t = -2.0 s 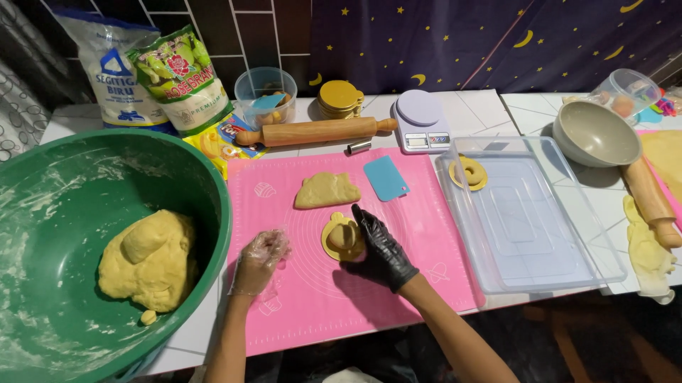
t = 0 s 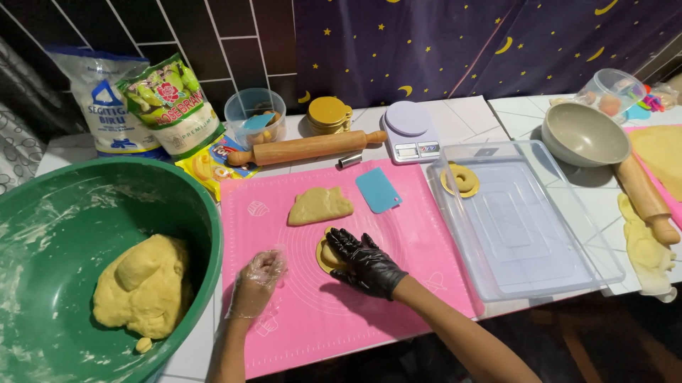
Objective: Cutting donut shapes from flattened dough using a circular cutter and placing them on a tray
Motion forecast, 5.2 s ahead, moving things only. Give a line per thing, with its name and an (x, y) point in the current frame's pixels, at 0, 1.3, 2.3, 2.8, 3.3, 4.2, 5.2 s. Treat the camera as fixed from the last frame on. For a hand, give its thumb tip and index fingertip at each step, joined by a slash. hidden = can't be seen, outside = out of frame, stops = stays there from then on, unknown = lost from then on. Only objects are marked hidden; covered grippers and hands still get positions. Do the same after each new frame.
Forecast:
right hand: (338, 270)/(330, 241) (340, 288)/(334, 256) (324, 295)/(319, 259) (321, 278)/(319, 254) (327, 272)/(322, 243) (337, 299)/(334, 255) (320, 281)/(315, 243)

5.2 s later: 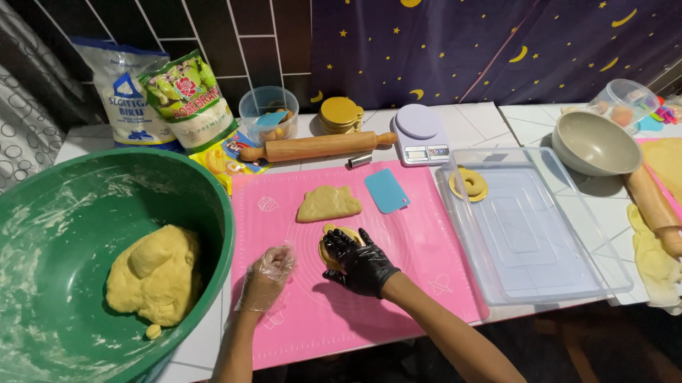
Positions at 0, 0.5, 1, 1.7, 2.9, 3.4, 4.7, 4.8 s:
left hand: (293, 261)/(292, 253) (294, 262)/(291, 256) (297, 263)/(292, 259) (295, 263)/(293, 253) (296, 251)/(297, 231) (299, 246)/(303, 224) (252, 233)/(255, 214) (252, 232)/(256, 214)
right hand: (327, 278)/(323, 241) (340, 266)/(334, 239) (327, 282)/(321, 252) (339, 268)/(330, 240) (371, 205)/(339, 208) (370, 211)/(337, 211) (339, 253)/(338, 215) (334, 266)/(339, 215)

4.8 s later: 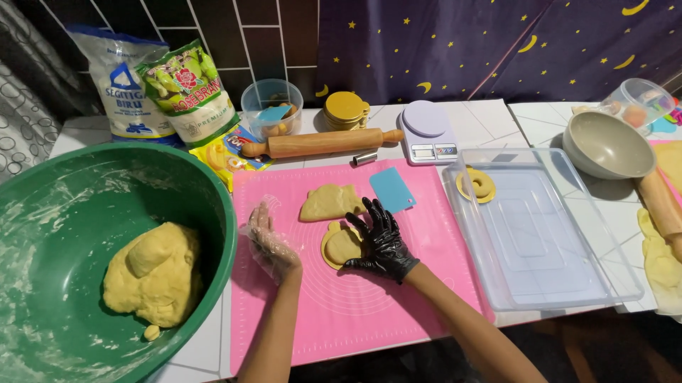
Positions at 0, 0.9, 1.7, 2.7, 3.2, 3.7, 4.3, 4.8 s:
small metal cylindrical cutter: (364, 159) (364, 159) (364, 159) (364, 159) (359, 159) (347, 208) (345, 240) (344, 241)
left hand: (255, 230)/(259, 211) (263, 206)/(257, 209) (266, 220)/(271, 208) (271, 222)/(265, 215) (277, 220)/(270, 207) (267, 214)/(266, 204) (276, 221)/(268, 208) (278, 223)/(270, 211)
right hand: (339, 267)/(345, 214) (336, 281)/(333, 234) (335, 266)/(329, 231) (386, 170)/(386, 157) (355, 154)/(372, 149) (345, 208)/(347, 205) (352, 242)/(350, 243) (351, 241)/(349, 243)

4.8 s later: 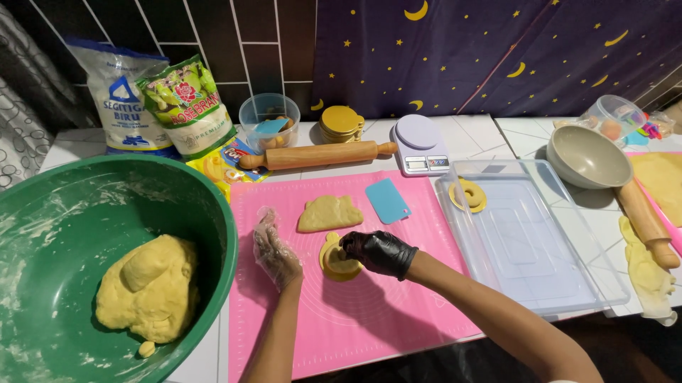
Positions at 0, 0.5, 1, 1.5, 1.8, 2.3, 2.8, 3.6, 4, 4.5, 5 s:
small metal cylindrical cutter: (343, 252) (337, 253) (337, 250) (339, 249) (342, 254) (344, 257) (342, 256) (342, 258) (348, 247) (394, 209) (393, 210)
left hand: (274, 235)/(266, 223) (274, 239)/(266, 227) (269, 231)/(264, 221) (277, 227)/(269, 218) (288, 233)/(282, 224) (324, 270)/(314, 253) (323, 280)/(316, 253) (325, 281)/(317, 253) (326, 280)/(317, 252) (332, 263)/(319, 246) (398, 217)/(392, 221)
right hand: (349, 252)/(347, 255) (345, 254)/(344, 255) (346, 254)/(343, 258) (349, 253)/(346, 259) (351, 254)/(346, 259) (351, 257)/(344, 258) (346, 261)/(346, 261) (347, 261)/(350, 262) (349, 238)/(351, 237) (399, 206)/(386, 199) (394, 209)/(386, 209)

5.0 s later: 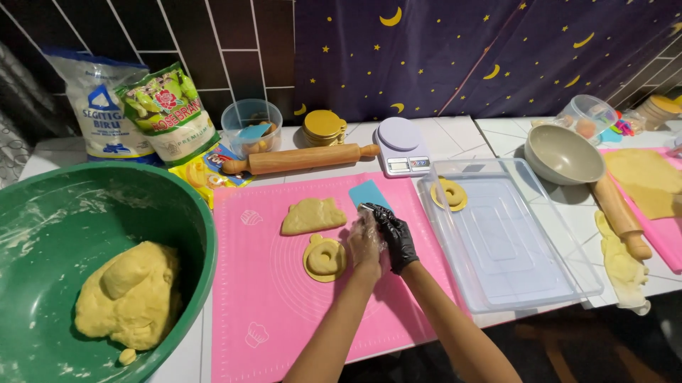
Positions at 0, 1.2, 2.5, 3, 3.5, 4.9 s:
small metal cylindrical cutter: (365, 209) (331, 210) (354, 181) (342, 173) stops
left hand: (376, 216)/(372, 220) (311, 223)/(315, 217) (310, 234)/(315, 217) (310, 229)/(314, 218) (283, 208)/(283, 202) (273, 274)/(270, 259)
right hand: (373, 209)/(366, 209) (331, 205)/(333, 204) (348, 183)/(354, 183) (342, 179)/(346, 180) (337, 174)/(341, 172) (338, 232)/(325, 228)

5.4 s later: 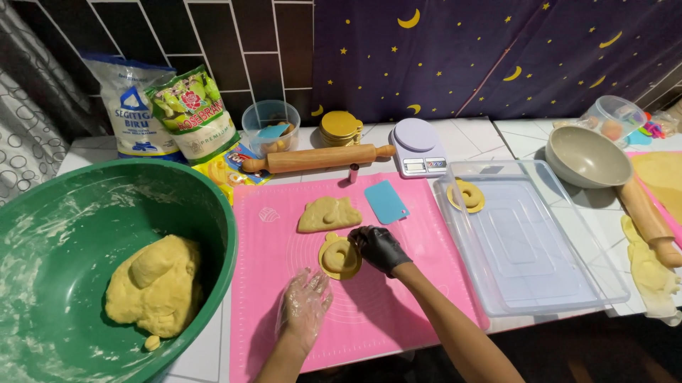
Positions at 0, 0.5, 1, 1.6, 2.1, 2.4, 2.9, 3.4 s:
round dough piece (donut): (340, 256) (343, 257) (351, 247) (494, 218) (485, 233) (485, 235) (476, 238) (476, 238)
round gold cake board with tab: (340, 259) (343, 260) (351, 250) (494, 219) (484, 235) (484, 236) (476, 240) (476, 240)
left hand: (303, 276)/(309, 268) (305, 272)/(311, 267) (294, 264)/(304, 257) (257, 233)/(264, 225) (259, 233)/(266, 226) (261, 233)/(267, 227) (276, 229)/(279, 228) (269, 208)/(268, 208)
right hand: (357, 238)/(354, 239) (360, 245)/(352, 238) (370, 236)/(362, 226) (517, 213)/(512, 202) (503, 226)/(495, 217) (495, 226)/(490, 217) (431, 193)/(428, 189) (325, 241)/(319, 215)

